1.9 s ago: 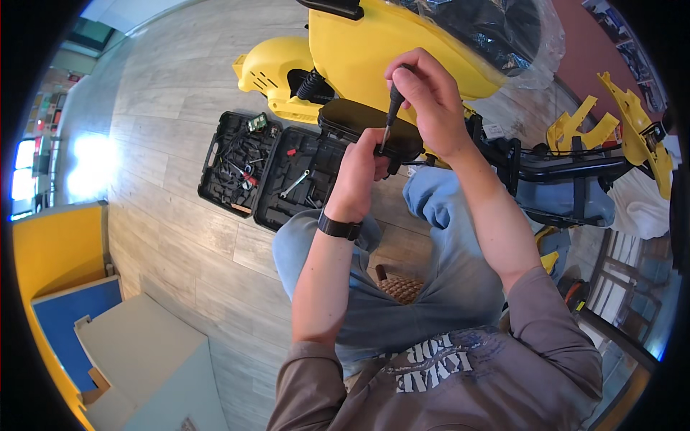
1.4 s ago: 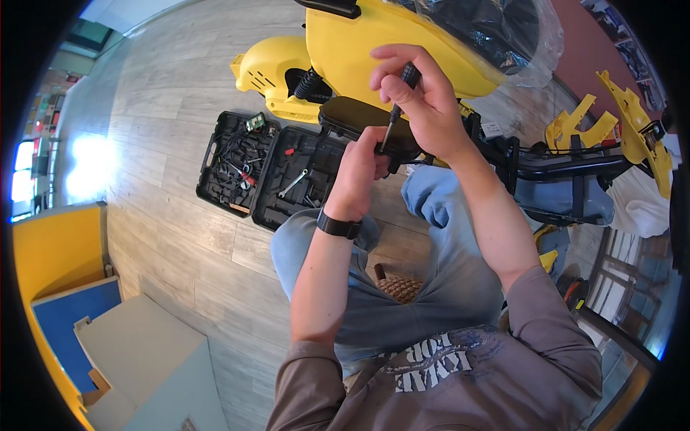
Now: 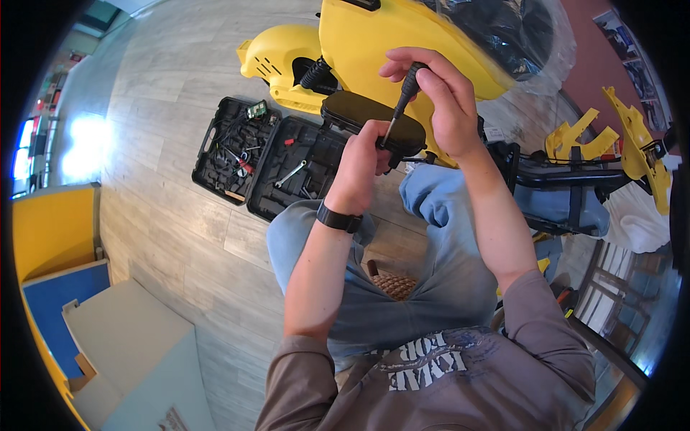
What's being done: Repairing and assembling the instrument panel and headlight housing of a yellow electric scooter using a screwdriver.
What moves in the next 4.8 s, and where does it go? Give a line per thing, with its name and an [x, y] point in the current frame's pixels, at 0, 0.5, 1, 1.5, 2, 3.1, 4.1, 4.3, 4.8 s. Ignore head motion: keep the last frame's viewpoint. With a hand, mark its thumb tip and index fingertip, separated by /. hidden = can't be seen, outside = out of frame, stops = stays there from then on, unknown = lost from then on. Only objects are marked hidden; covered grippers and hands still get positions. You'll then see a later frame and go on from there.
black oval instrument panel: [373, 119] [374, 121] [375, 119] [371, 120] [375, 120] [375, 121] [349, 109] [342, 108] [349, 113]
black-handled screwdriver: [403, 100] [405, 106] [401, 101] [400, 102] [406, 105] [403, 103] [451, 82] [414, 82] [394, 107]
left hand: [381, 126]/[392, 133] [384, 126]/[394, 133] [385, 125]/[395, 131] [381, 126]/[391, 131] [384, 128]/[396, 135] [386, 125]/[398, 135] [350, 105]/[363, 115] [319, 102]/[322, 132] [320, 105]/[329, 131]
right hand: [423, 69]/[394, 55] [399, 82]/[392, 73] [416, 73]/[388, 67] [404, 75]/[395, 74] [391, 84]/[400, 79] [412, 73]/[395, 63] [476, 47]/[465, 39] [389, 86]/[378, 72] [362, 119]/[352, 94]

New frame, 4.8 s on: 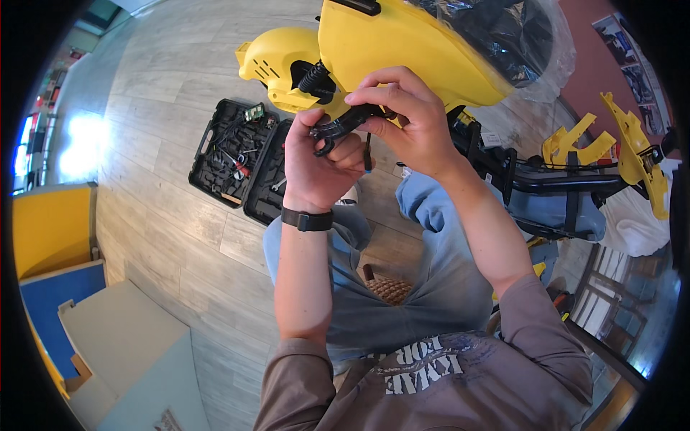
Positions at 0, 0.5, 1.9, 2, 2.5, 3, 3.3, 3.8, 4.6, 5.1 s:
black oval instrument panel: [347, 119] [333, 104] [382, 92] [376, 75] [374, 56] [383, 69] [377, 60] [385, 72] [337, 67] [328, 68]
black-handled screwdriver: [392, 113] [386, 122] hidden hidden [342, 178] [350, 157] [351, 160] [344, 159] [328, 154] [353, 127]
left hand: [318, 110]/[327, 136] [309, 109]/[334, 97] [398, 113]/[384, 103] [399, 90]/[386, 87] [388, 71]/[373, 68] [392, 82]/[391, 88] [381, 65]/[389, 73] [380, 66]/[393, 79] [341, 53]/[342, 50] [312, 57]/[323, 44]
right hand: [360, 125]/[351, 100] [370, 134]/[361, 116] [421, 72]/[403, 66] [424, 75]/[409, 73] [335, 191]/[339, 192] [335, 163]/[336, 165] [337, 166]/[338, 167] [334, 165]/[337, 167] [325, 162]/[329, 158] [366, 143]/[368, 136]

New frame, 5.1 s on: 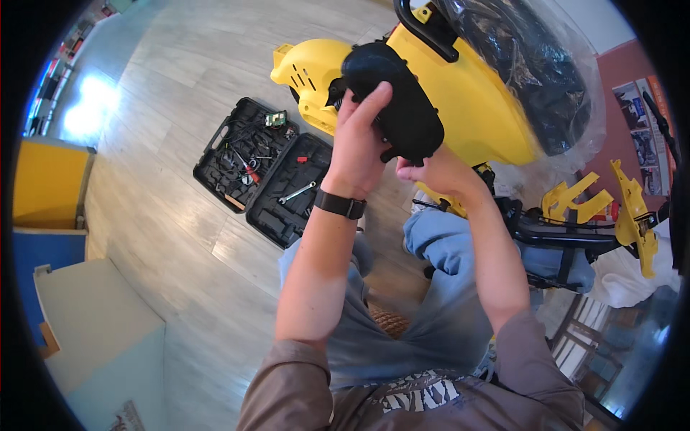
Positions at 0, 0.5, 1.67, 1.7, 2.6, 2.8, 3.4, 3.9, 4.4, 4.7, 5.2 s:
black oval instrument panel: [394, 100] [373, 95] [341, 78] [341, 78] [347, 82] [344, 83] [355, 79] [350, 79] [342, 80] [343, 83] [348, 83]
black-handled screwdriver: [384, 157] [447, 125] [437, 122] [437, 122] [437, 127] [437, 123] [445, 116] [442, 115] [459, 124] [454, 114] [447, 114]
left hand: [384, 85]/[392, 73] [348, 81]/[371, 70] [357, 81]/[321, 50] [358, 82]/[321, 50] [362, 82]/[345, 58] [350, 82]/[339, 63] [371, 88]/[366, 69] [365, 86]/[364, 71] [363, 86]/[363, 70] [365, 93]/[361, 78] [372, 97]/[363, 75]
right hand: [399, 178]/[401, 171] [425, 122]/[426, 115] [402, 117]/[403, 112] [402, 117]/[403, 111] [405, 118]/[407, 112] [399, 115]/[404, 109] [412, 107]/[413, 105] [408, 109]/[409, 103] [467, 92]/[464, 102] [466, 94]/[462, 106] [455, 93]/[455, 106]

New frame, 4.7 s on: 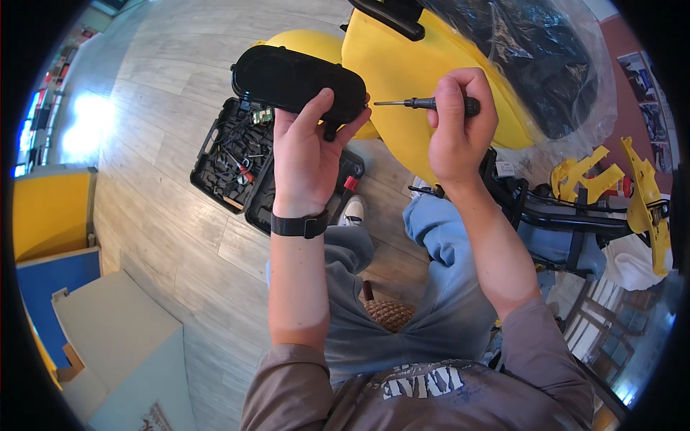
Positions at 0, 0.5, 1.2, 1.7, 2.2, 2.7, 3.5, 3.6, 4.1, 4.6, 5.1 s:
black oval instrument panel: [300, 84] [305, 84] [305, 88] [305, 89] [306, 89] [301, 89] [311, 89] [314, 90] stops
black-handled screwdriver: [428, 103] [421, 105] [421, 104] [422, 104] [424, 103] [403, 107] [408, 109] [410, 108] [414, 107] [413, 109] [407, 111]

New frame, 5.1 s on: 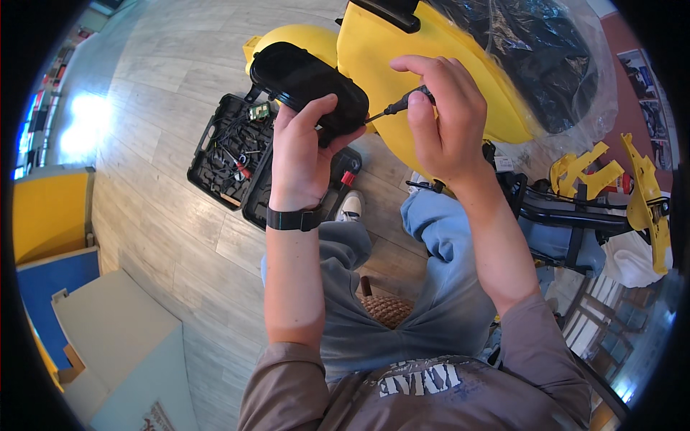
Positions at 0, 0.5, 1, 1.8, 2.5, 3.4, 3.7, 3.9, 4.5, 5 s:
black oval instrument panel: [309, 88] [311, 88] [308, 89] [310, 88] [308, 87] [238, 99] [259, 94] [338, 68] [328, 89] [329, 83]
black-handled screwdriver: [402, 105] [400, 110] [398, 108] [399, 108] [399, 107] [432, 128] [378, 135] [380, 157] [374, 161] [370, 163]
left hand: [330, 98]/[326, 81] [331, 98]/[327, 83] [329, 98]/[324, 84] [331, 98]/[330, 85] [330, 97]/[327, 83] [240, 94]/[253, 89] [291, 107]/[266, 78] [332, 71]/[338, 71] [330, 87]/[347, 87] [332, 85]/[346, 84]
right hand: [413, 91]/[400, 70] [401, 92]/[388, 71] [410, 91]/[392, 65] [407, 90]/[394, 63] [410, 93]/[396, 66] [444, 75]/[441, 92] [354, 138]/[362, 142] [358, 170]/[359, 164] [352, 173]/[357, 167] [354, 165]/[357, 165]

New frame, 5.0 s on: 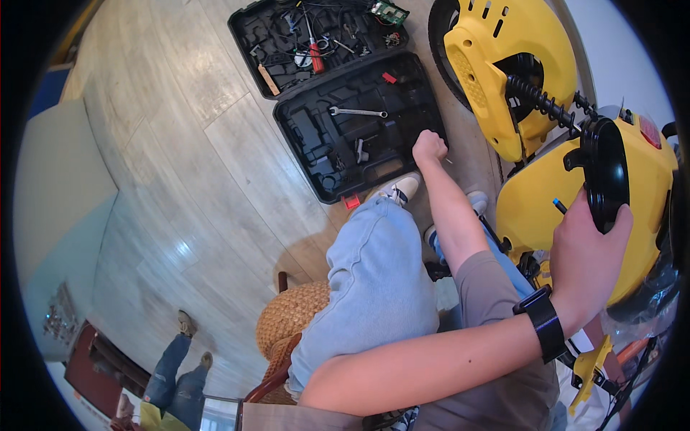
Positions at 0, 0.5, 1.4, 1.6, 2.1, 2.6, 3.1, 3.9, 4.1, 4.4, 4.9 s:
black oval instrument panel: [605, 176] [598, 175] [610, 181] [623, 197] [632, 217] [632, 211] [637, 218] [617, 211] [623, 228] [623, 233] [623, 233]
black-handled screwdriver: [440, 153] [440, 157] [595, 247] [609, 255] [620, 257] [620, 258] [617, 260] [618, 271] [621, 277] stops
left hand: [620, 206]/[606, 190] [617, 203]/[603, 188] [626, 193]/[615, 171] [630, 216]/[625, 188] [636, 236]/[634, 205] [633, 230]/[634, 194] [630, 241]/[637, 211] [619, 214]/[617, 201] [615, 225]/[618, 213] [615, 231]/[620, 220] [621, 235]/[622, 223]
right hand: [425, 142]/[426, 142] [417, 141]/[424, 140] [583, 229]/[576, 224] [602, 235]/[601, 226] [620, 235]/[621, 226] [621, 236]/[624, 229] [616, 241]/[619, 227] [625, 250]/[621, 243] [631, 258]/[626, 252] stops

